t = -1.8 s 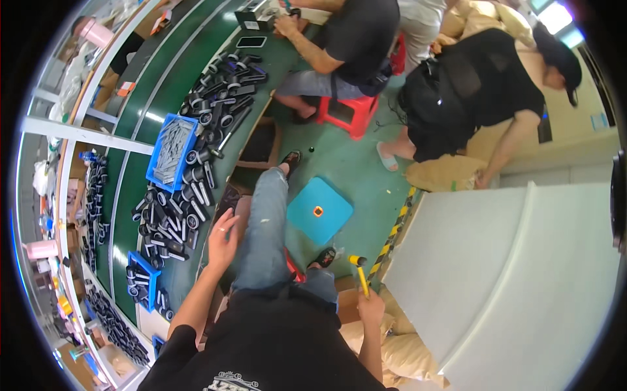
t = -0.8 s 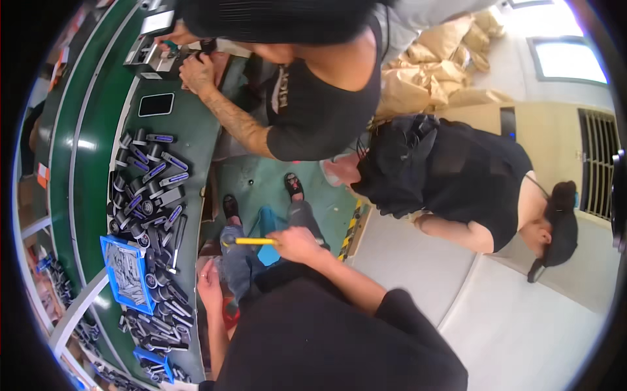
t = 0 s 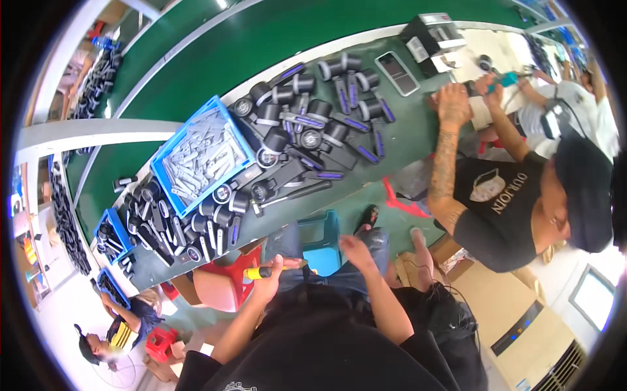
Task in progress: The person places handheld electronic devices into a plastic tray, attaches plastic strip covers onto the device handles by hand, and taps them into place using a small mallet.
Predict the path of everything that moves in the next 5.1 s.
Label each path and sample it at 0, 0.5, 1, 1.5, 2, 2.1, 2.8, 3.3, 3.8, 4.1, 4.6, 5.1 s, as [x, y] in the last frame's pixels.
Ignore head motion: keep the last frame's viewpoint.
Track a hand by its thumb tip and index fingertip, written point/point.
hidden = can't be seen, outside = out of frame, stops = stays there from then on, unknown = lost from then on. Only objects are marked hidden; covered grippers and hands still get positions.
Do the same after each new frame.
yellow mallet: [274, 270] [286, 273] [289, 268] [303, 258] [288, 255] [271, 263] [366, 216] [354, 218] [276, 209] [246, 214] [246, 211] [247, 204]
blue plastic stool: [320, 249] [326, 271] [318, 233] [324, 227] [328, 222] [317, 233] stops
left hand: [278, 255]/[295, 264] [298, 261]/[308, 270] [300, 256]/[308, 262] [313, 250]/[315, 254] [294, 249]/[307, 245] [267, 257]/[284, 245] [246, 222]/[228, 225] [239, 221]/[227, 219] [253, 226]/[242, 224] [236, 222]/[217, 214] [222, 219]/[205, 210] [207, 235]/[175, 237]
right hand: [338, 242]/[339, 238] [346, 238]/[343, 236] [439, 116]/[456, 108] [356, 205]/[353, 203] [330, 202]/[334, 196] [322, 211]/[314, 198] [353, 224]/[349, 217] [343, 227]/[338, 219] [272, 227]/[269, 210] [250, 227]/[241, 207] [252, 224]/[245, 207] [252, 221]/[248, 199]

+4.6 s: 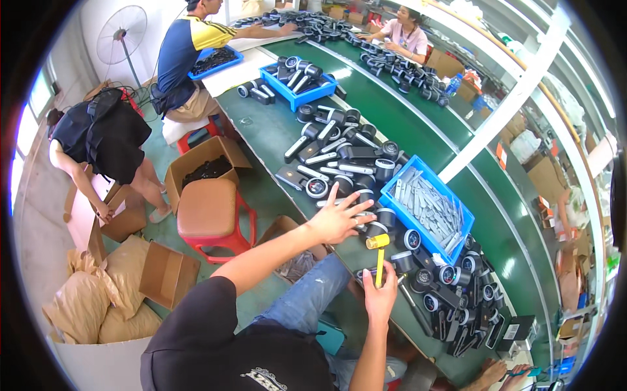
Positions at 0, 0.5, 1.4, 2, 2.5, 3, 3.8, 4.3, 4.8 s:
yellow mallet: [380, 265] [385, 264] [386, 269] [383, 267] [379, 268] [370, 287] [421, 316] [416, 316] [417, 310]
black handheld fan: [390, 267] [390, 267] [390, 267] [390, 267] [391, 270] [380, 269] [370, 255] stops
grey plastic strip cover: hidden hidden hidden hidden hidden hidden hidden [421, 194] [394, 290]
pile of black handheld fans: [343, 168] [344, 167] [346, 159] [337, 156] [339, 154] [333, 154] stops
left hand: [354, 235]/[375, 217] [326, 214]/[322, 170] [355, 243]/[363, 207] [315, 179]/[309, 150] [369, 230]/[373, 206] [361, 231]/[372, 209] [403, 222]/[407, 210] [426, 198]/[427, 192] [382, 276]/[387, 273]
right hand: [365, 273]/[383, 263] [367, 273]/[386, 264] [369, 274]/[387, 265] [366, 273]/[385, 263] [359, 277]/[383, 266] [371, 301]/[392, 283] [412, 315]/[410, 312] [405, 315]/[403, 310] [397, 304]/[402, 293]

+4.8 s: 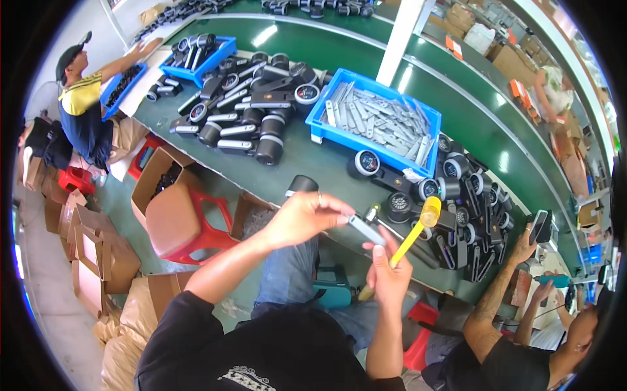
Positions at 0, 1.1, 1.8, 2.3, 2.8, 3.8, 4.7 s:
yellow mallet: [406, 245] [381, 205] [378, 209] [375, 207] [372, 206] [381, 252] [393, 249]
black handheld fan: [310, 195] [324, 203] [323, 210] [323, 208] [325, 211] [326, 210] [325, 198]
grey plastic strip cover: [366, 231] [342, 208] [340, 219] [335, 213] [336, 212] [339, 213] [320, 218]
left hand: [343, 219]/[348, 214] [328, 212]/[332, 179] [322, 219]/[323, 210] [317, 216]/[319, 204] [323, 219]/[337, 211] [325, 218]/[336, 209] [320, 212]/[331, 211]
right hand: [376, 246]/[380, 229] [360, 219]/[358, 210] [357, 216]/[349, 219] [350, 212]/[345, 214] [348, 212]/[345, 212] [372, 279]/[385, 254] [381, 279]/[391, 253]

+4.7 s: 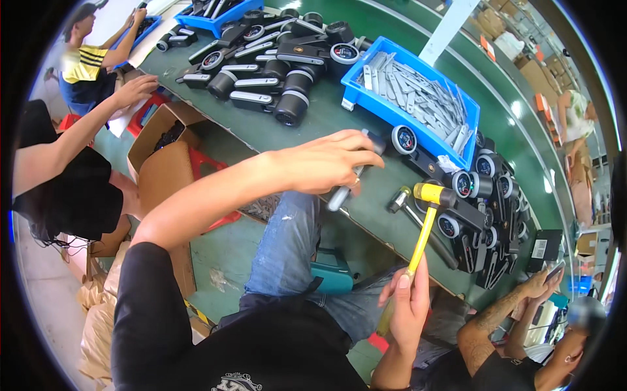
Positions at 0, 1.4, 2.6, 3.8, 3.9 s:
yellow mallet: [421, 241] [384, 195] [407, 196] [407, 202] [407, 202]
black handheld fan: [355, 171] [343, 157] [245, 64] [218, 45] [210, 47]
grey plastic strip cover: [342, 195] [329, 160] [229, 75] [195, 57] [195, 56]
left hand: [342, 188]/[356, 188] [321, 174]/[309, 124] [226, 94]/[219, 75] [219, 29]/[215, 22] [234, 22]/[231, 12]
right hand: [404, 275]/[417, 246] [370, 244]/[385, 210] [386, 218]/[387, 205] [385, 223]/[387, 210] [384, 223]/[385, 210]

